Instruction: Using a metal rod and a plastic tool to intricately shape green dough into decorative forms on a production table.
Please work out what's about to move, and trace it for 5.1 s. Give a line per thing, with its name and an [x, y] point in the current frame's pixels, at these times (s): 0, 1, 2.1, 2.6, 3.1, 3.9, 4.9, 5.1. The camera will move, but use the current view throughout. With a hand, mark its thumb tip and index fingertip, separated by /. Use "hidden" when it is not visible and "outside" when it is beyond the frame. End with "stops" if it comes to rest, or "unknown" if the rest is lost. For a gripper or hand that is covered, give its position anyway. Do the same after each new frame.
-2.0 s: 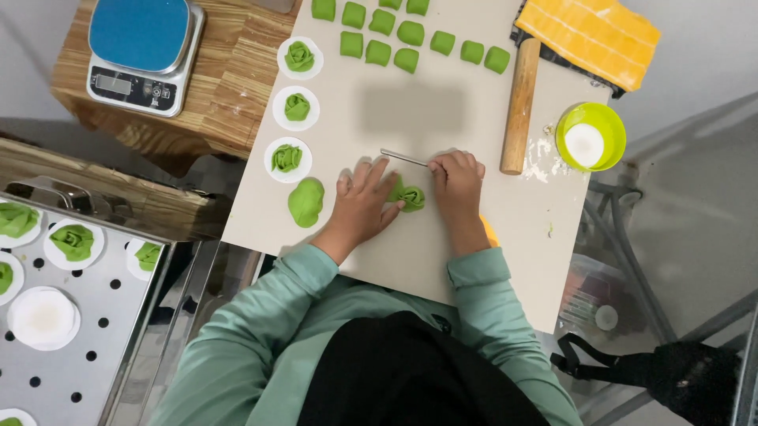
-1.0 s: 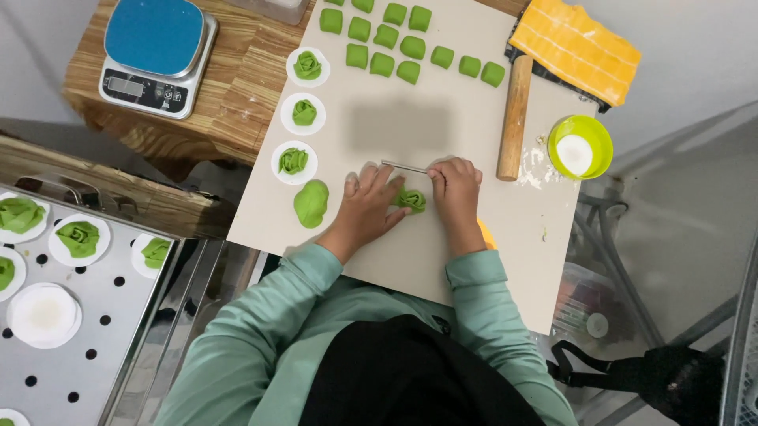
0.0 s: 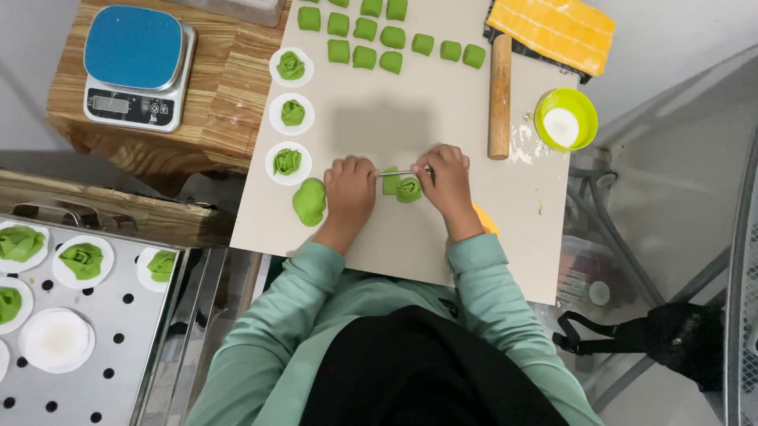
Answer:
thin metal rod: [400, 173] [397, 168] [397, 167] [402, 166] [436, 186] [481, 202] [411, 196] [405, 190]
large smooth lump of green dough: [309, 201] [309, 201] [309, 201] [309, 201] [313, 196] [376, 149] [498, 178] [498, 178]
left hand: [375, 171]/[369, 173] [373, 164]/[366, 168] [376, 166]/[372, 169] [378, 167]/[376, 165] [330, 204]/[313, 175] [393, 154]/[390, 129] [414, 108]/[418, 89] [365, 150]/[376, 136]
right hand: [413, 169]/[420, 170] [413, 158]/[421, 130] [413, 157]/[423, 132] [418, 163]/[419, 161] [454, 197]/[453, 197] [485, 209]/[479, 203] [439, 214]/[431, 200] [429, 214]/[422, 201]

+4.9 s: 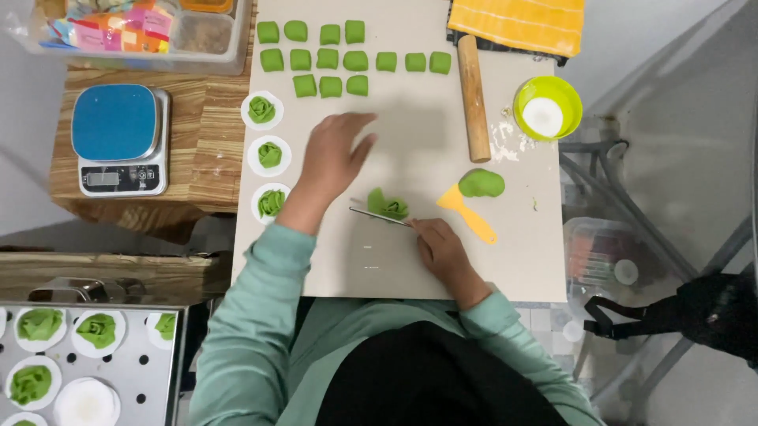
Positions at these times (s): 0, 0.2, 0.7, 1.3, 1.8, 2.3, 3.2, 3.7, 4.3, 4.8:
thin metal rod: [391, 220] [385, 214] [375, 219] [376, 210] [376, 211] [374, 214] [377, 218] [385, 228] stops
left hand: [373, 137]/[375, 117] [334, 185]/[344, 169] [342, 204]/[355, 180] [346, 202]/[361, 180] [356, 205]/[367, 180] [352, 206]/[359, 189] [362, 214]/[368, 185] [363, 213]/[366, 185] [362, 213]/[363, 185] [350, 199]/[356, 192]
right hand: [421, 233]/[411, 221] [413, 234]/[402, 223] [399, 237]/[391, 227] [394, 233]/[386, 224] [389, 230]/[384, 222] [390, 236]/[383, 229] [387, 236]/[384, 228] [397, 241]/[397, 235] stops

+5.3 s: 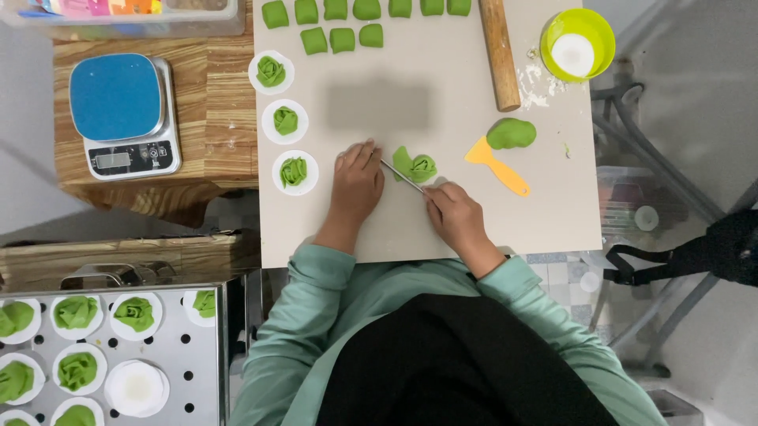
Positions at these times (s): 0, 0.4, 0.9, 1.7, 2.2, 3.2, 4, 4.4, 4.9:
left hand: [376, 163]/[380, 151] [371, 160]/[379, 147] [373, 158]/[381, 148] [378, 161]/[383, 146] [377, 179]/[376, 159] [382, 162]/[388, 141] [398, 137]/[399, 129] [393, 138]/[398, 132] [405, 145]/[402, 133]

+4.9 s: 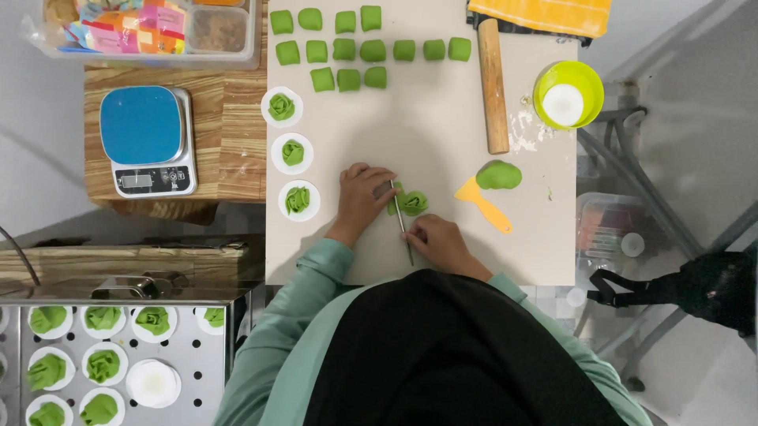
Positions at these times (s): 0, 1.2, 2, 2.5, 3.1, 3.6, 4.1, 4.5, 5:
left hand: [398, 187]/[395, 176] [402, 192]/[399, 178] [388, 187]/[400, 180] [398, 188]/[395, 181] [386, 187]/[395, 185] [386, 190]/[405, 188] [386, 189]/[404, 189] [386, 187]/[400, 188] [386, 186]/[394, 186]

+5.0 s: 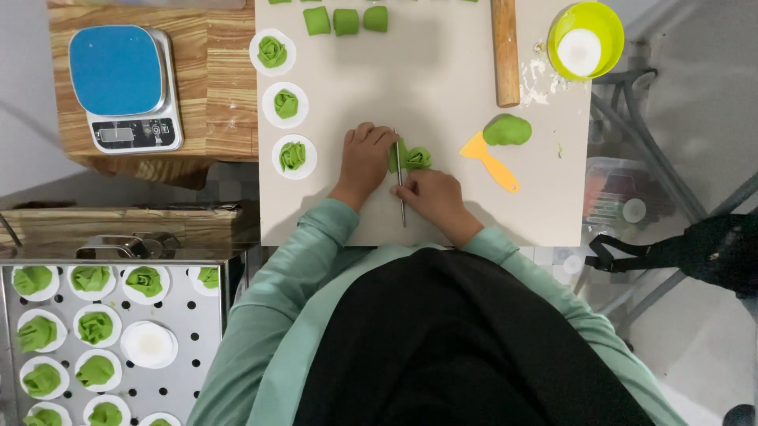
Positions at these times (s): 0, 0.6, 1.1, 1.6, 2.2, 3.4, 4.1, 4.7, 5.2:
thin metal rod: [400, 179] [398, 177] [396, 171] [399, 166] [403, 166] [402, 168] [403, 164] [398, 157] [395, 153]
left hand: [388, 140]/[396, 140] [403, 198]/[391, 198] [396, 191]/[388, 191] [396, 187]/[388, 186] [396, 186]/[392, 185] [388, 184]/[382, 186] [386, 186]/[384, 191] [380, 180]/[379, 181] [377, 171]/[373, 178]
right hand: [397, 186]/[410, 195] [401, 129]/[399, 127] [401, 137]/[397, 129] [403, 139]/[406, 131] [411, 136]/[412, 131] [412, 137]/[414, 130] [414, 139]/[418, 131] [408, 135]/[418, 129] [402, 131]/[419, 128]

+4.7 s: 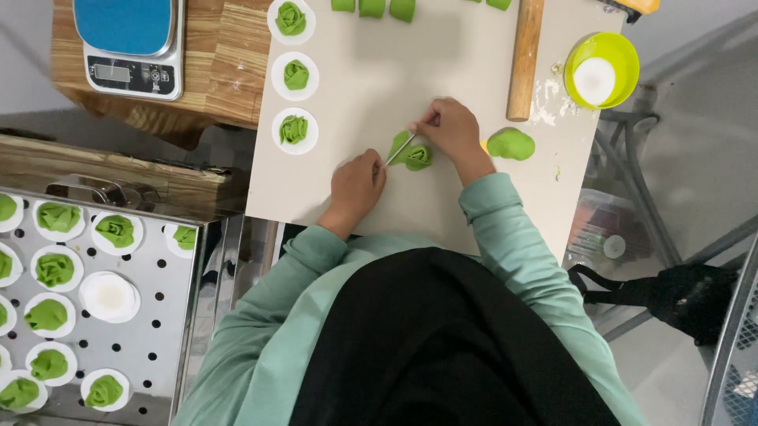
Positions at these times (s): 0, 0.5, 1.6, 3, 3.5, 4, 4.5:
thin metal rod: [400, 149] [399, 145] [400, 151] [402, 154] [399, 149] [396, 148] [383, 161]
left hand: [379, 168]/[377, 170] [377, 159]/[372, 166] [382, 170]/[375, 175] [385, 172]/[380, 177] [381, 164]/[374, 171] [382, 165]/[374, 170] [397, 170]/[383, 167]

